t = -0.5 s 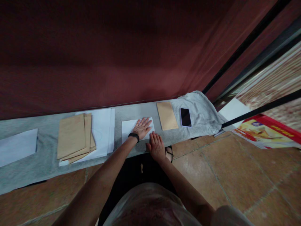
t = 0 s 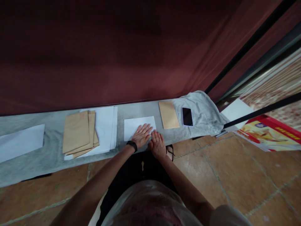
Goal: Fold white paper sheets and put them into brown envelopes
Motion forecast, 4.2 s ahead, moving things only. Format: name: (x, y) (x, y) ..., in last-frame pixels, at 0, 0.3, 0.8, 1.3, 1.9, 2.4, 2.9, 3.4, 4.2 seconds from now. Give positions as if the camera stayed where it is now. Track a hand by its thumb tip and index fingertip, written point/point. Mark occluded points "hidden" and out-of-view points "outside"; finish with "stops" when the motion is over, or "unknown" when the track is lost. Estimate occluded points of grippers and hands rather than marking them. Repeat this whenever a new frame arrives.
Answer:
left hand: (150, 136)/(152, 129) (148, 144)/(151, 135) (147, 148)/(147, 138) (146, 150)/(145, 138) (143, 137)/(141, 128) (139, 130)/(139, 122) (134, 127)/(131, 120) (140, 137)/(141, 128) (139, 142)/(134, 132)
right hand: (150, 142)/(152, 133) (151, 142)/(152, 133) (143, 141)/(144, 133) (147, 139)/(149, 131) (147, 140)/(149, 131) (144, 133)/(145, 126) (145, 126)/(148, 119) (141, 133)/(141, 126) (150, 137)/(153, 128)

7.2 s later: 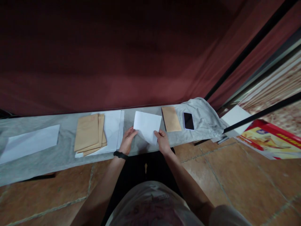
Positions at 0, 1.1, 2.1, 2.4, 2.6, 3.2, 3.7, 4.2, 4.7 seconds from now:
left hand: (137, 131)/(136, 129) (137, 134)/(136, 134) (152, 137)/(151, 130) (149, 139)/(145, 130) (145, 138)/(141, 131) (157, 137)/(157, 131) (145, 132)/(143, 125) (148, 134)/(143, 126) (147, 134)/(143, 126)
right hand: (155, 131)/(153, 131) (156, 137)/(155, 136) (149, 140)/(148, 132) (152, 138)/(153, 130) (154, 138)/(155, 130) (150, 147)/(149, 138) (153, 141)/(154, 133) (153, 131)/(154, 124) (151, 141)/(152, 133)

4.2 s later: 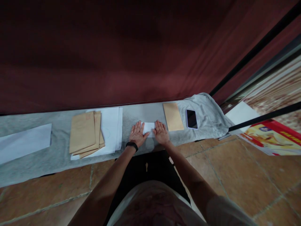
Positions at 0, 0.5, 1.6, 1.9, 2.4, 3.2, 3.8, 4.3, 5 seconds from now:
left hand: (148, 133)/(143, 124) (148, 133)/(143, 124) (154, 138)/(156, 131) (146, 140)/(149, 133) (145, 138)/(149, 134) (146, 136)/(143, 140) (139, 137)/(136, 132) (147, 139)/(144, 130) (156, 136)/(155, 128)
right hand: (154, 130)/(156, 123) (152, 141)/(154, 132) (154, 146)/(155, 137) (155, 142)/(154, 135) (153, 139)/(151, 133) (153, 133)/(152, 133) (157, 133)/(158, 127) (150, 141)/(151, 133) (155, 140)/(155, 132)

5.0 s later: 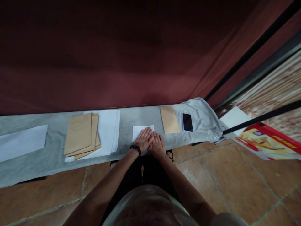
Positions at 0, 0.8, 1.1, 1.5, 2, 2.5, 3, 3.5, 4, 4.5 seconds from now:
left hand: (153, 138)/(152, 130) (139, 137)/(140, 129) (141, 137)/(139, 129) (138, 136)/(135, 128) (150, 143)/(148, 134) (144, 145)/(143, 134) (142, 140)/(141, 132) (150, 134)/(149, 127) (141, 136)/(140, 128) (137, 136)/(134, 129)
right hand: (152, 142)/(152, 135) (141, 136)/(142, 129) (146, 134)/(149, 127) (151, 135)/(153, 127) (152, 135)/(154, 127) (145, 142)/(144, 135) (149, 142)/(150, 133) (149, 141)/(150, 134) (143, 137)/(144, 130) (149, 134)/(152, 126)

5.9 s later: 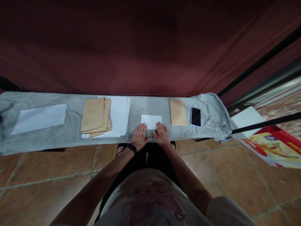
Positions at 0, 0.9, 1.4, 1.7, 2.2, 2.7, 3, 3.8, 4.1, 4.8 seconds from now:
left hand: (151, 138)/(146, 127) (155, 129)/(153, 121) (147, 128)/(145, 120) (146, 129)/(145, 120) (147, 128)/(145, 120) (150, 129)/(150, 121) (155, 128)/(156, 121) (149, 125)/(148, 117) (147, 125)/(144, 118) unknown
right hand: (154, 133)/(157, 124) (156, 132)/(158, 125) (155, 131)/(157, 124) (148, 129)/(148, 123) (155, 126)/(158, 118) (156, 133)/(157, 125) (156, 133)/(157, 125) (150, 125)/(150, 119) (154, 123)/(157, 117) (148, 131)/(152, 121)

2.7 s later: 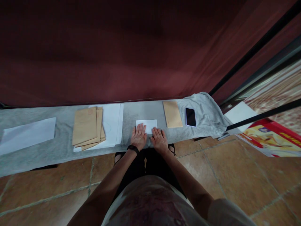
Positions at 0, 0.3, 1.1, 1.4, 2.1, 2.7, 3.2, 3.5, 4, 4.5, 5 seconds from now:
folded white paper sheet: (146, 127) (146, 127) (146, 127) (146, 127) (147, 127) (150, 122) (147, 126) stops
left hand: (145, 135)/(145, 126) (150, 133)/(151, 125) (144, 131)/(142, 123) (142, 130)/(139, 124) unknown
right hand: (152, 138)/(152, 130) (152, 138)/(152, 130) (145, 131)/(145, 125) (149, 128)/(151, 121) (144, 137)/(147, 127) (154, 123)/(153, 123) (157, 130)/(158, 124) (156, 131)/(156, 124) (149, 135)/(151, 127) (152, 135)/(154, 127) (154, 135)/(154, 127)

